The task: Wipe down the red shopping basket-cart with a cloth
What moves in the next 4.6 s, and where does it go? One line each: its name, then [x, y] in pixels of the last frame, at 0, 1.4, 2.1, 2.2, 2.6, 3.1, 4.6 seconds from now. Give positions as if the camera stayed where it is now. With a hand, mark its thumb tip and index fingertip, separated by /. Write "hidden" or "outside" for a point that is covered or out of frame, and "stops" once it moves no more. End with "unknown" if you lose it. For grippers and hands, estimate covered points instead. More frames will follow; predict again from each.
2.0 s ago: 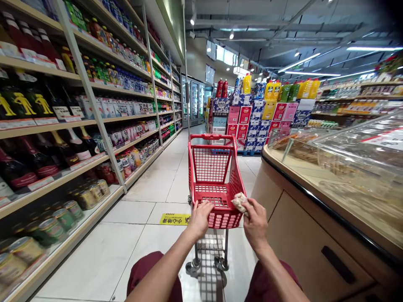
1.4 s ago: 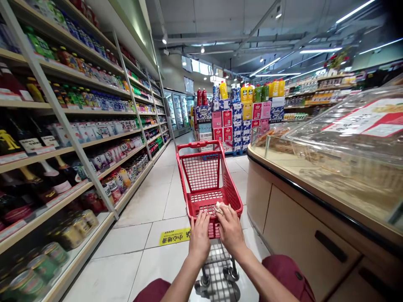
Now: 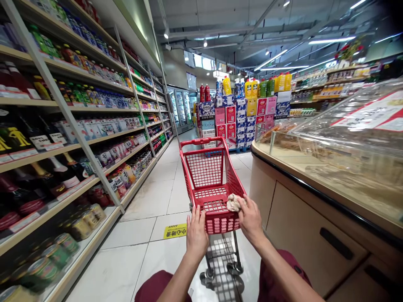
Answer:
crumpled off-white cloth: [233, 202] [244, 200] [227, 206] [248, 202] [246, 203] [238, 200] [236, 204]
left hand: [198, 231]/[205, 211] [204, 233]/[210, 211] [204, 234]/[209, 211] [205, 235]/[210, 211] stops
right hand: [237, 209]/[231, 199] [248, 213]/[236, 197] [242, 217]/[228, 203] [251, 213]/[240, 197] [249, 214]/[240, 199] [245, 212]/[240, 200] [242, 214]/[232, 204]

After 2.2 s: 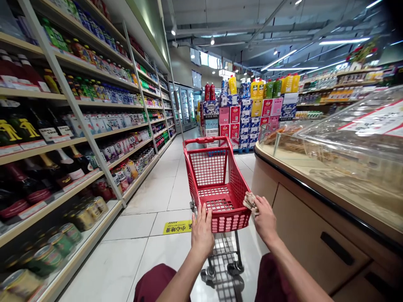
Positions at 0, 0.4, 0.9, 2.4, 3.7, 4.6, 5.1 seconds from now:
crumpled off-white cloth: [249, 202] [247, 204] [239, 200] [237, 204] [248, 201] [218, 206] [213, 207]
right hand: [252, 214]/[242, 197] [249, 214]/[242, 199] [245, 212]/[241, 200] [243, 214]/[233, 204] [247, 212]/[239, 199] [233, 219]/[221, 206] [230, 218]/[218, 207]

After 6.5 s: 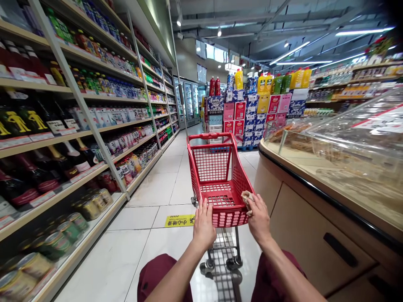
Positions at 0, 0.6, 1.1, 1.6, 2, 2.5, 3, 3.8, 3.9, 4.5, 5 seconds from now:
crumpled off-white cloth: [246, 198] [221, 203] [240, 198] [245, 196] [242, 199] [218, 204] [236, 198] [250, 206] [247, 210] [243, 215] [216, 213]
right hand: [246, 211]/[239, 198] [237, 216]/[224, 204] [246, 210]/[237, 199] [249, 210]/[240, 198] [248, 212]/[239, 199] [234, 215]/[222, 205] [243, 213]/[233, 201] [258, 228]/[247, 213] [257, 226]/[246, 212] [252, 228]/[240, 218] [225, 227]/[214, 219]

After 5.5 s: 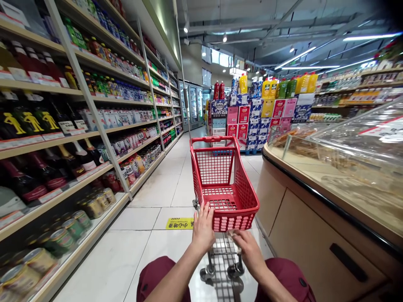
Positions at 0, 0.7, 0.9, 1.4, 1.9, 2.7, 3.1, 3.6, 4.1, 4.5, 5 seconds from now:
crumpled off-white cloth: [232, 233] [245, 232] [250, 205] [227, 223] [224, 221] [249, 212] [251, 203] [250, 220] [247, 228] [238, 219] [219, 212]
right hand: [241, 232]/[229, 227] [255, 232]/[243, 228] [259, 221]/[249, 212] [233, 227]/[223, 223] [233, 230]/[222, 223] [254, 224]/[245, 217] [259, 218]/[251, 211] [259, 229]/[249, 224] [255, 229]/[245, 224] [245, 226]/[236, 219] [229, 222]/[219, 214]

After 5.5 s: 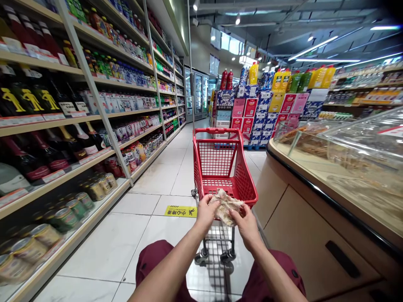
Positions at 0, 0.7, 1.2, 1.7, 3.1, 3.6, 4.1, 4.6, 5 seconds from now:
crumpled off-white cloth: [227, 207] [232, 202] [221, 190] [237, 194] [218, 191] [242, 189] [239, 188] [216, 188] [216, 187]
red shopping basket-cart: [222, 172] [222, 172] [222, 172] [220, 169] [220, 167] stops
left hand: [220, 203]/[219, 200] [235, 199]/[231, 194] [228, 196]/[227, 189] [209, 206]/[215, 194] [208, 209]/[212, 191] [206, 214]/[212, 194] stops
right hand: [231, 210]/[235, 202] [236, 198]/[238, 190] [223, 202]/[220, 188] [237, 202]/[230, 193] [229, 202]/[221, 193] [237, 198]/[232, 187] [238, 200]/[231, 188] [223, 200]/[217, 189] [225, 200]/[218, 189]

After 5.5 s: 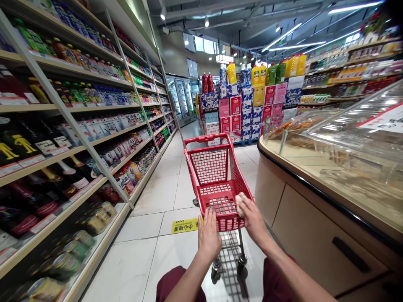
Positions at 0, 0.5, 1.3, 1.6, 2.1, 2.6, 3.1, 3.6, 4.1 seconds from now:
crumpled off-white cloth: [241, 203] [232, 208] [213, 210] [227, 210] [222, 212] [227, 213] [234, 212] stops
left hand: [214, 236]/[215, 212] [230, 216]/[234, 203] [215, 215]/[215, 207] [222, 218]/[225, 212] [216, 218]/[220, 213] [221, 219]/[224, 213] [226, 219]/[231, 214] [228, 220]/[234, 214] [232, 218]/[233, 204]
right hand: [237, 214]/[230, 202] [236, 211]/[234, 196] [239, 216]/[236, 204] [244, 213]/[242, 201] [244, 215]/[242, 202] [244, 217]/[241, 203] [243, 217]/[241, 204] [245, 219]/[243, 205] [234, 220]/[232, 206]

